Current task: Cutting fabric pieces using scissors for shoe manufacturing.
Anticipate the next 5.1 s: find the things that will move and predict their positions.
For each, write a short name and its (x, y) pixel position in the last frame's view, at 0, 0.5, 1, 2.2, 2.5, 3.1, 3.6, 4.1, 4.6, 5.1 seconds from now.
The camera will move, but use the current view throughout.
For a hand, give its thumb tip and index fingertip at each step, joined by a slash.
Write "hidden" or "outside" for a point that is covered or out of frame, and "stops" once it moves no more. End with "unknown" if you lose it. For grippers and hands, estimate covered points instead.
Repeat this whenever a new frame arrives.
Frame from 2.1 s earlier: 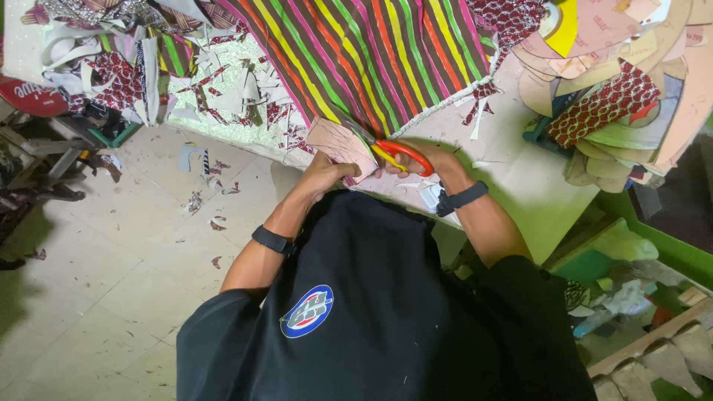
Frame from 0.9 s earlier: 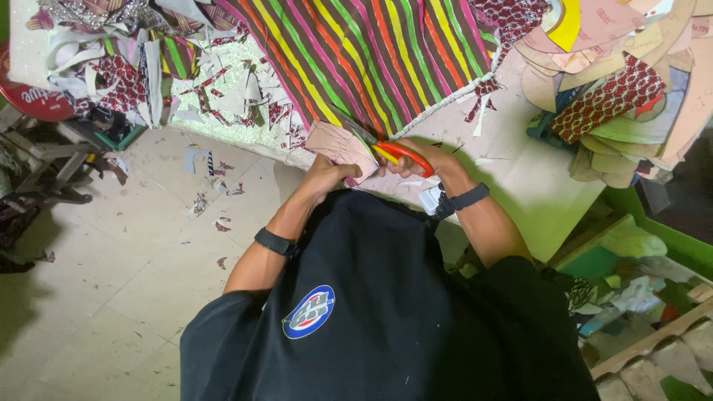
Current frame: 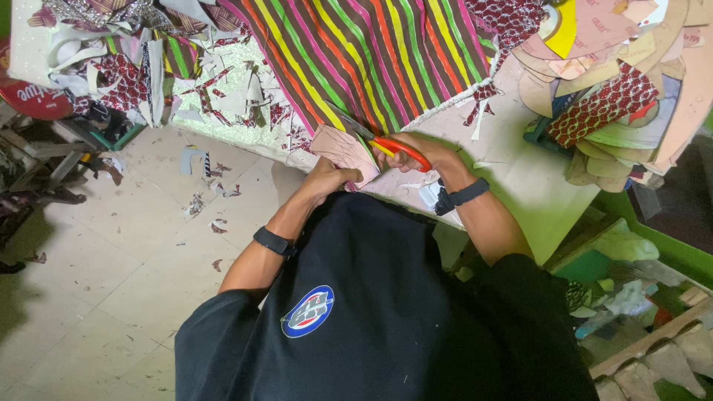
scissors with orange and yellow handles: (375, 143) (373, 139) (369, 136) (377, 134) (372, 137) (361, 145) (381, 148) (405, 150) (399, 142) (398, 139)
pink paper pattern template: (345, 153) (347, 154) (348, 156) (345, 156) (340, 157) (335, 163) (336, 170) (338, 170) stops
large striped fabric sheet: (363, 58) (363, 57) (362, 57) (346, 56) (344, 62) (341, 68) (350, 70) (359, 66) (370, 64) (373, 62)
left hand: (360, 176)/(361, 162) (361, 178)/(362, 165) (362, 181)/(365, 168) (352, 164)/(356, 161) (329, 149)/(331, 142) (323, 145)/(337, 138) (330, 151)/(335, 141) (339, 153)/(333, 134) (344, 155)/(340, 138) (346, 154)/(344, 138)
right hand: (400, 156)/(380, 161) (398, 153)/(378, 158) (395, 151)/(375, 153) (359, 164)/(372, 153) (353, 166)/(366, 160) (346, 176)/(358, 171) (375, 169)/(378, 171) (420, 167)/(415, 173) (415, 154)/(405, 163) (419, 140)/(405, 163)

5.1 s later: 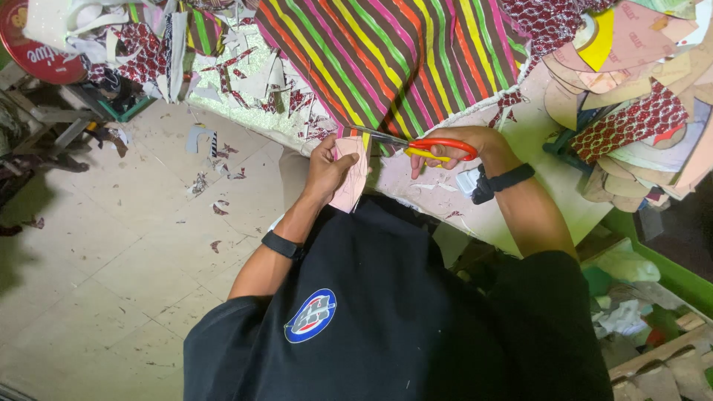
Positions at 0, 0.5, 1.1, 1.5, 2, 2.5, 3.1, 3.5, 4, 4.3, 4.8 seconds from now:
scissors with orange and yellow handles: (412, 145) (411, 144) (407, 143) (400, 144) (395, 142) (388, 141) (394, 139) stops
right hand: (434, 149)/(416, 169) (433, 151)/(419, 166) (430, 152)/(410, 166) (413, 158)/(408, 164) (405, 155)/(400, 164) (399, 154)/(392, 165) (421, 147)/(398, 162) (425, 148)/(402, 158) (410, 150)/(401, 160) (415, 147)/(398, 161) (420, 147)/(401, 158)

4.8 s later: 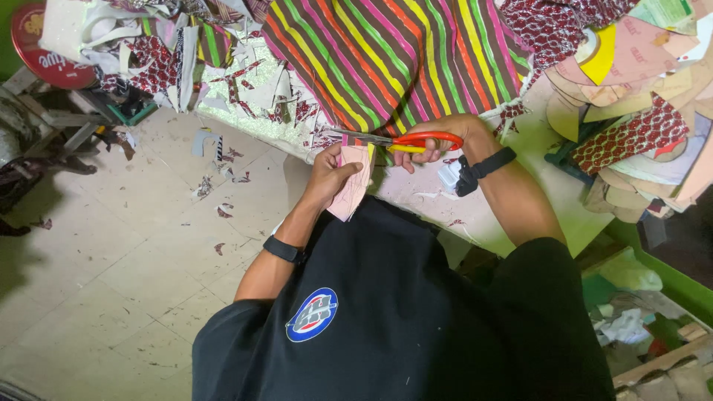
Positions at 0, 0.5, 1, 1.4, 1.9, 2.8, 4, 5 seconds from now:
scissors with orange and yellow handles: (396, 143) (394, 143) (393, 147) (394, 144) (390, 149) (405, 156) (412, 154) (387, 158)
left hand: (360, 166)/(363, 149) (358, 164)/(356, 142) (347, 141)/(351, 145) (346, 135)/(351, 137) (340, 133)/(344, 141) (331, 130)/(339, 131) (339, 135)/(337, 131) (345, 134)/(346, 124)
right hand: (419, 154)/(400, 164) (414, 159)/(399, 164) (397, 147)/(397, 164) (395, 149)/(396, 165) (409, 160)/(388, 168) (450, 163)/(404, 180) (457, 163)/(413, 181) (435, 166)/(379, 181)

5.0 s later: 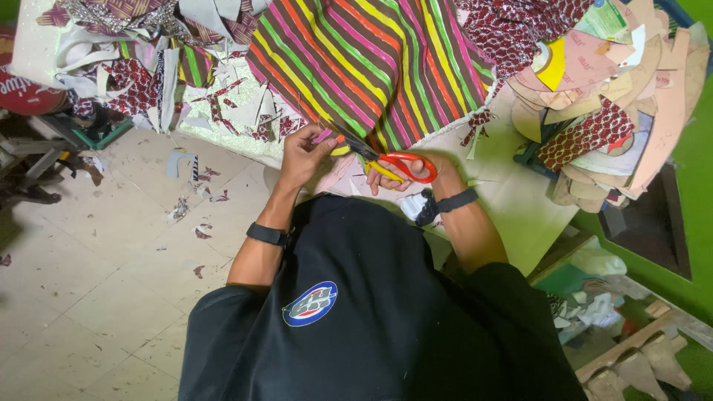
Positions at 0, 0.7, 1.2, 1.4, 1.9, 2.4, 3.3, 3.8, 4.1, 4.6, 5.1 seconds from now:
scissors with orange and yellow handles: (377, 159) (368, 160) (368, 161) (368, 164) (371, 162) (372, 166) (365, 161) (403, 128) (421, 134) (402, 145) (341, 186)
large striped fabric sheet: (371, 69) (369, 67) (370, 68) (373, 70) (372, 69) (375, 70) (373, 71) (381, 83) stops
small striped fabric piece: hidden hidden hidden hidden hidden hidden hidden (335, 128) (335, 104) (315, 99) (282, 100)
left hand: (334, 140)/(334, 131) (331, 143)/(312, 130) (332, 140)/(308, 135) (331, 138)/(305, 135) (334, 140)/(308, 135) (337, 147)/(309, 141) (341, 148)/(310, 144) (334, 121)/(328, 113) (334, 95)/(335, 90) (304, 63)/(300, 77) (260, 61)/(269, 73)
right hand: (423, 163)/(369, 183) (418, 160)/(361, 187) (419, 164)/(366, 188) (421, 167)/(365, 188) (423, 172)/(372, 188) (423, 171)/(368, 190) (413, 170)/(363, 187) (409, 150)/(392, 142) (395, 156)/(417, 141) (378, 163)/(399, 151) (339, 187)/(350, 174)

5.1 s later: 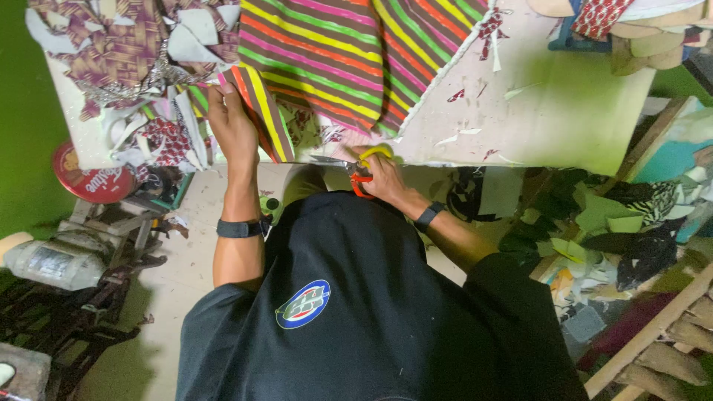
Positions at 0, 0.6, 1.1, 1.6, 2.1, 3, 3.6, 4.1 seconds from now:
scissors with orange and yellow handles: (359, 169) (380, 166) (439, 172) (427, 144) (418, 102) (428, 95) (423, 88) (404, 89)
pink paper pattern template: (352, 149) (356, 155) (363, 153) (306, 127) (330, 126) (361, 117) (353, 120) (344, 131)
small striped fabric piece: (263, 111) (269, 112) (346, 122) (286, 77) (310, 70) (331, 86) (331, 77) (328, 98)
left hand: (227, 85)/(241, 92) (239, 81)/(250, 91) (325, 77)/(334, 80) (308, 88)/(306, 56) (325, 90)/(338, 80) (334, 99)/(348, 92) (333, 94)/(346, 88) (327, 101)/(347, 88)
right hand: (358, 171)/(362, 154) (371, 168)/(379, 157) (399, 170)/(422, 166) (377, 153)/(393, 146) (367, 121)/(392, 114) (386, 120)/(406, 118) (380, 110)/(400, 109) (368, 119)/(389, 110)

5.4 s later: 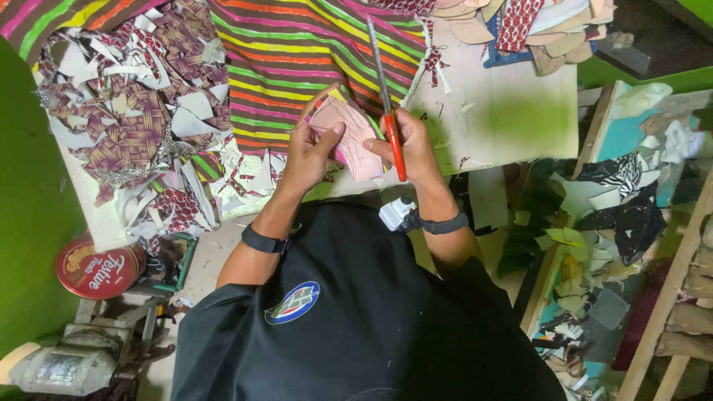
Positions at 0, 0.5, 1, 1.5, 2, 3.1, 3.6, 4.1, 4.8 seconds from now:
scissors with orange and yellow handles: (389, 111) (395, 121) (386, 120) (383, 124) (404, 126) (401, 121) (396, 121) (415, 120) (375, 138)
pink paper pattern template: (349, 136) (351, 135) (350, 137) (351, 142) (320, 120) (335, 113) (334, 124) (344, 126) (336, 176)
small striped fabric piece: (336, 136) (340, 133) (351, 139) (353, 141) (339, 119) (341, 118) (336, 126) (346, 129) (344, 168)
left hand: (343, 127)/(337, 91) (346, 133)/(347, 112) (354, 142)/(351, 131) (348, 141)/(348, 148) (323, 122)/(322, 129) (340, 124)/(344, 122) (349, 130)/(348, 118) (327, 156)/(339, 125) (362, 161)/(371, 150)
right hand: (365, 147)/(383, 134) (370, 146)/(382, 136) (366, 145)/(370, 122) (365, 148)/(368, 126) (386, 150)/(386, 141) (372, 134)/(383, 120) (371, 133)/(382, 117) (385, 139)/(399, 122) (369, 164)/(373, 147)

